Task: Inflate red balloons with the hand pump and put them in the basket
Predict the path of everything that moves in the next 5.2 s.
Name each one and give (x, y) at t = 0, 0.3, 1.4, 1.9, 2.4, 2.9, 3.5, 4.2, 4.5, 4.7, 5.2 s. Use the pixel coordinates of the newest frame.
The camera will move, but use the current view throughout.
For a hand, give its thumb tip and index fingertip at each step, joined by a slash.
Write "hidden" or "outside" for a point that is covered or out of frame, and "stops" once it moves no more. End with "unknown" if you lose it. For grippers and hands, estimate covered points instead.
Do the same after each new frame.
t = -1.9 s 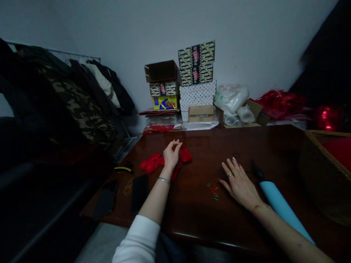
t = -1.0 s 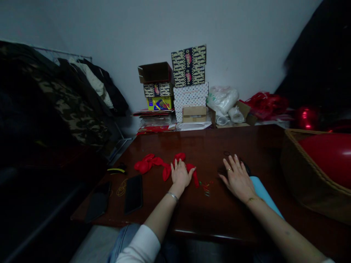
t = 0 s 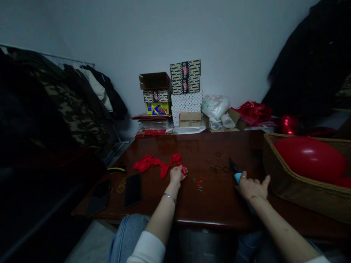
red balloon: (184, 170) (183, 167) (182, 162) (180, 164) (180, 166) (178, 166) (174, 158) (170, 148) (171, 152) (174, 153) (175, 153)
light blue hand pump: (242, 186) (231, 178) (210, 182) (209, 185) (206, 185) (204, 186) (200, 184) (206, 196) (210, 198) (206, 193) (198, 186)
left hand: (182, 165)/(183, 168) (180, 164)/(181, 163) (182, 158)/(182, 157) (186, 161)/(187, 161) (183, 162)/(188, 163) (182, 162)/(188, 165) unknown
right hand: (238, 183)/(244, 174) (230, 180)/(233, 168) (211, 188)/(207, 173) (208, 191)/(205, 175) (206, 191)/(203, 175) (205, 191)/(202, 177) (204, 191)/(200, 174) (213, 205)/(208, 186) (218, 209)/(213, 190) (215, 203)/(210, 185) (206, 192)/(203, 176)

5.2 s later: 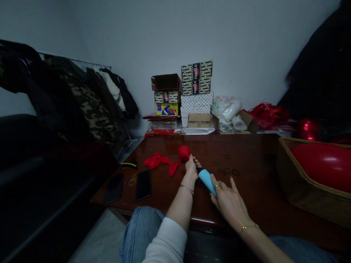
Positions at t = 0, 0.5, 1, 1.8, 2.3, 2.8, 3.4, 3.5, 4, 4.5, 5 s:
red balloon: (184, 152) (178, 147) (183, 147) (177, 148) (179, 148) (182, 151) (177, 148) (176, 149) (183, 150) (176, 148) (180, 150)
light blue hand pump: (209, 183) (221, 197) (217, 188) (220, 193) (218, 191) (209, 181) (225, 196) (223, 195) (209, 179) (224, 196) (220, 193)
left hand: (192, 153)/(195, 158) (185, 148)/(189, 153) (191, 150)/(194, 154) (186, 150)/(189, 154) (187, 151)/(190, 155) (192, 154)/(194, 158) (185, 149)/(187, 154) (186, 150)/(188, 155) (192, 153)/(194, 158) (185, 150)/(188, 154) (188, 153)/(191, 158)
right hand: (215, 191)/(212, 176) (229, 209)/(225, 188) (224, 198)/(218, 180) (228, 205)/(222, 186) (226, 202)/(220, 184) (216, 189)/(210, 174) (232, 210)/(227, 191) (231, 208)/(225, 189) (216, 188)/(211, 173) (230, 209)/(225, 189) (227, 205)/(222, 187)

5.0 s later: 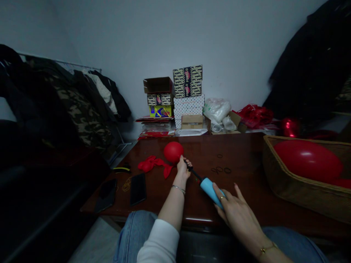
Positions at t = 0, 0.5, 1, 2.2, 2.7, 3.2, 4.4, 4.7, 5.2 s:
light blue hand pump: (212, 191) (207, 185) (222, 200) (220, 200) (210, 185) (208, 185) (205, 183) (215, 192) (218, 194)
left hand: (182, 155)/(184, 159) (188, 154)/(191, 160) stops
right hand: (219, 202)/(213, 185) (213, 193)/(209, 177) (227, 213)/(224, 192) (226, 213)/(223, 192) (217, 193)/(212, 178) (215, 195)/(211, 178) (211, 190)/(207, 175) (221, 203)/(217, 183) (225, 204)/(220, 184)

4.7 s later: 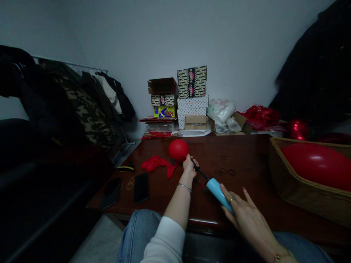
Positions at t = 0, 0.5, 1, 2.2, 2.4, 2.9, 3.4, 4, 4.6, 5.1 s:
light blue hand pump: (219, 194) (222, 196) (211, 184) (210, 183) (215, 187) (227, 200) (213, 182) (221, 197) (211, 188) (209, 188)
left hand: (188, 153)/(192, 158) (189, 152)/(194, 158) (192, 154)/(196, 160) (193, 154)/(196, 160) (192, 155)/(196, 160) (188, 149)/(193, 155) (196, 155)/(199, 159) (187, 153)/(191, 156) stops
right hand: (226, 205)/(222, 185) (229, 206)/(224, 186) (217, 192)/(213, 176) (217, 191)/(213, 175) (221, 197)/(217, 180) (233, 214)/(231, 191) (219, 190)/(216, 175) (228, 208)/(223, 187) (218, 195)/(212, 178) (217, 197)/(211, 180)

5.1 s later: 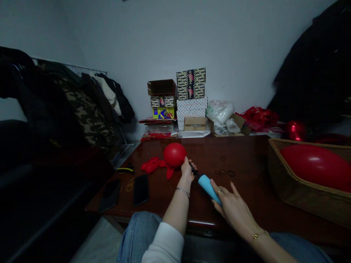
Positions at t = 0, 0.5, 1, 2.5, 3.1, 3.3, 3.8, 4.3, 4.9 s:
light blue hand pump: (210, 189) (221, 200) (207, 185) (207, 188) (222, 199) (213, 191) (210, 190) (226, 205) (208, 187)
right hand: (217, 199)/(211, 181) (229, 212)/(223, 190) (213, 192)/(208, 177) (213, 196)/(209, 179) (229, 211)/(222, 189) (221, 201)/(214, 183) (217, 200)/(211, 183) (234, 219)/(227, 195) (215, 195)/(210, 179)

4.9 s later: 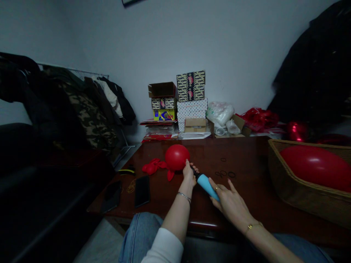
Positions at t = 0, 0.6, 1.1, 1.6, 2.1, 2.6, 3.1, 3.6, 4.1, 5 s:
light blue hand pump: (208, 188) (224, 203) (216, 196) (209, 190) (228, 207) (212, 191) (216, 197) (222, 202) (208, 188) (219, 199)
right hand: (215, 195)/(210, 180) (231, 216)/(225, 194) (224, 205)/(217, 186) (217, 200)/(211, 182) (236, 222)/(230, 197) (220, 199)/(213, 181) (223, 208)/(217, 188) (228, 214)/(223, 192) (214, 196)/(209, 180) (225, 210)/(219, 189)

